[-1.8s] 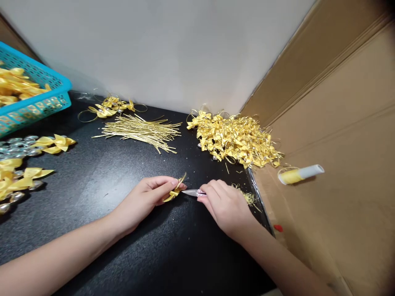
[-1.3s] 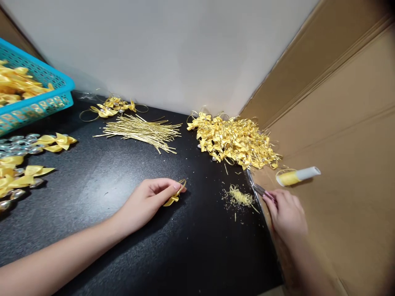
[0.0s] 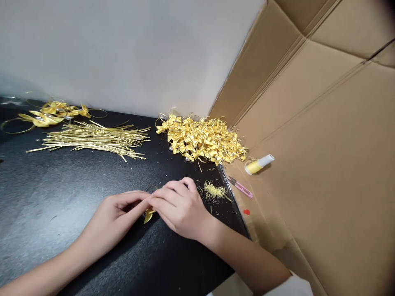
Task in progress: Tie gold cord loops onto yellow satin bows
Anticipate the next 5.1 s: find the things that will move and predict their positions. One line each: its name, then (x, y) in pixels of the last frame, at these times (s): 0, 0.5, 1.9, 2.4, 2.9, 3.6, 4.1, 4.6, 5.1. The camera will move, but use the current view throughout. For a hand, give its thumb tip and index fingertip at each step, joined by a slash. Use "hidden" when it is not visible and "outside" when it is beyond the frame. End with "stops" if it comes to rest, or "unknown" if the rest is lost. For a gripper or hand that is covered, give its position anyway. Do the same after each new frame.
yellow satin bow with bell and gold cord: (149, 215) (144, 207) (139, 214) (138, 212) (145, 201) (138, 210) (149, 212) (137, 214) (145, 205)
left hand: (156, 204)/(158, 208) (156, 198)/(160, 204) (158, 211)/(154, 218) (152, 210)/(153, 196) (153, 209)/(150, 203) (148, 213)/(151, 215) (150, 207)/(154, 205) (152, 199)/(148, 193) (152, 204)/(148, 198)
right hand: (156, 204)/(147, 201) (152, 199)/(146, 198) (159, 200)/(156, 206) (159, 203)/(159, 212) (168, 195)/(165, 204) (156, 203)/(153, 209) (154, 203)/(152, 209) (158, 196)/(155, 204) (153, 205)/(153, 212)

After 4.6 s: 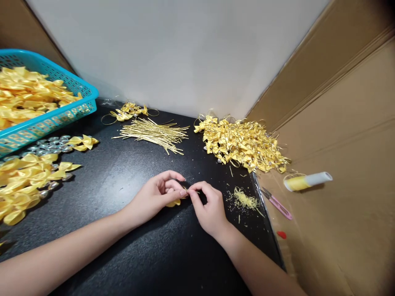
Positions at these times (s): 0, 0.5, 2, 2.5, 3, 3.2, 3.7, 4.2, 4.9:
yellow satin bow with bell and gold cord: (175, 201) (181, 195) (179, 200) (179, 200) (178, 201) (176, 202) (175, 204) (176, 200) (176, 204)
left hand: (188, 192)/(184, 185) (187, 196)/(184, 190) (182, 198)/(177, 201) (183, 198)/(177, 202) (183, 196)/(177, 201) (183, 196)/(183, 196) (185, 199)/(183, 192) (183, 196)/(176, 197) (181, 197)/(184, 199)
right hand: (192, 191)/(189, 197) (188, 198)/(187, 203) (185, 198)/(188, 203) (188, 195)/(189, 200) stops

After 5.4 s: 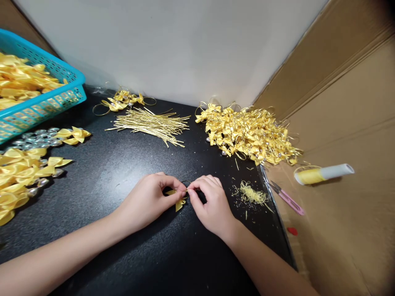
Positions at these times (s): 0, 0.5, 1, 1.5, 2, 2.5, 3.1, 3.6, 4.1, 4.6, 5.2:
left hand: (184, 192)/(185, 197) (185, 191)/(182, 198) (187, 193)/(183, 200) (189, 191)/(184, 197) (190, 194)/(184, 201) (189, 194)/(185, 200) (184, 197)/(183, 195) (185, 192)/(181, 201) (177, 190)/(175, 196) (181, 192)/(182, 193) (184, 195)/(185, 192)
right hand: (191, 189)/(189, 196) (192, 189)/(190, 196) (192, 189)/(190, 196) (187, 190)/(190, 195) (184, 193)/(189, 197) (188, 191)/(188, 199) (187, 193)/(189, 201) (186, 192)/(188, 199) (188, 191)/(190, 199) (187, 191)/(189, 198) (189, 187)/(191, 195)

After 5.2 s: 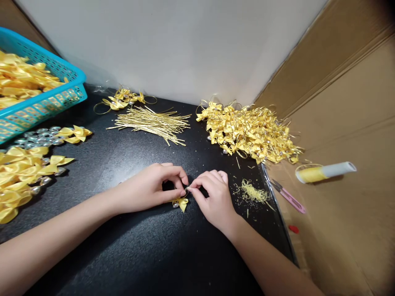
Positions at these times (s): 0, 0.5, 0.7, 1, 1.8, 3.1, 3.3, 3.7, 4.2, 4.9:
left hand: (186, 193)/(186, 190) (189, 192)/(187, 191) (184, 194)/(186, 190) (184, 187)/(185, 191) (183, 193)/(183, 191) (183, 193)/(178, 191) (183, 191)/(178, 192) (182, 194)/(180, 191) (179, 196)/(178, 193) (181, 195)/(177, 196)
right hand: (190, 185)/(193, 193) (191, 185)/(193, 192) (191, 185)/(193, 192) (192, 184)/(194, 191) (193, 182)/(195, 189) (189, 193)/(185, 188) (189, 189)/(186, 193) (188, 189)/(187, 193) (193, 186)/(192, 192) (197, 184)/(197, 194)

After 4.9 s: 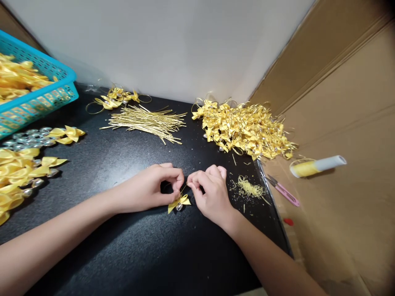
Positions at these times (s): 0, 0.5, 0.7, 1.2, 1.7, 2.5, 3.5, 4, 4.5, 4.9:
yellow satin bow with bell and gold cord: (180, 202) (182, 201) (184, 200) (186, 200) (185, 199) (184, 199) (185, 198) (185, 197) (182, 191) (186, 193)
pink thread snips: (283, 190) (282, 190) (283, 190) (278, 190) (204, 200) (204, 197) (289, 196) (291, 197) (294, 201) (294, 201)
left hand: (178, 193)/(174, 194) (182, 198)/(186, 201) (183, 201)/(187, 201) (183, 201)/(188, 199) (183, 200)/(187, 198) (182, 199)/(188, 196) (217, 190)/(222, 189) (170, 180)/(150, 194) (181, 185)/(169, 200) (196, 184)/(189, 196)
right hand: (194, 182)/(194, 191) (272, 185)/(275, 179) (281, 200)/(288, 192) (276, 192)/(271, 190) (201, 199)/(213, 213) (200, 194)/(208, 206) (288, 195)/(291, 200) (280, 191)/(281, 192) (188, 187)/(188, 193) (193, 183)/(189, 188)

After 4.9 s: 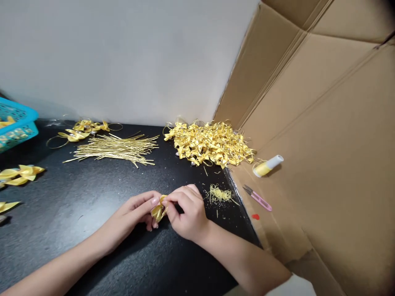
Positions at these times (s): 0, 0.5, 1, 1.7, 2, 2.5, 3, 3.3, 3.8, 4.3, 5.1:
yellow satin bow with bell and gold cord: (159, 210) (163, 200) (164, 199) (165, 203) (163, 204) (160, 204) (161, 203) (158, 208) (165, 207) (161, 210) (162, 204)
left hand: (166, 200)/(163, 213) (163, 205)/(168, 201) (158, 205)/(165, 205) (161, 209)/(161, 216) (160, 205)/(159, 212) (156, 209)/(157, 213) (155, 204)/(152, 216) (149, 210)/(157, 208) (159, 208)/(160, 215) (155, 210)/(158, 202) (153, 206)/(154, 202)
right hand: (165, 200)/(163, 206) (172, 199)/(171, 204) (170, 200)/(170, 203) (170, 203)/(174, 213) (170, 204)/(175, 213) (165, 206)/(171, 216) (170, 204)/(173, 214) (168, 206)/(172, 216) (171, 203)/(173, 213) (166, 201)/(165, 209) (165, 199)/(162, 202)

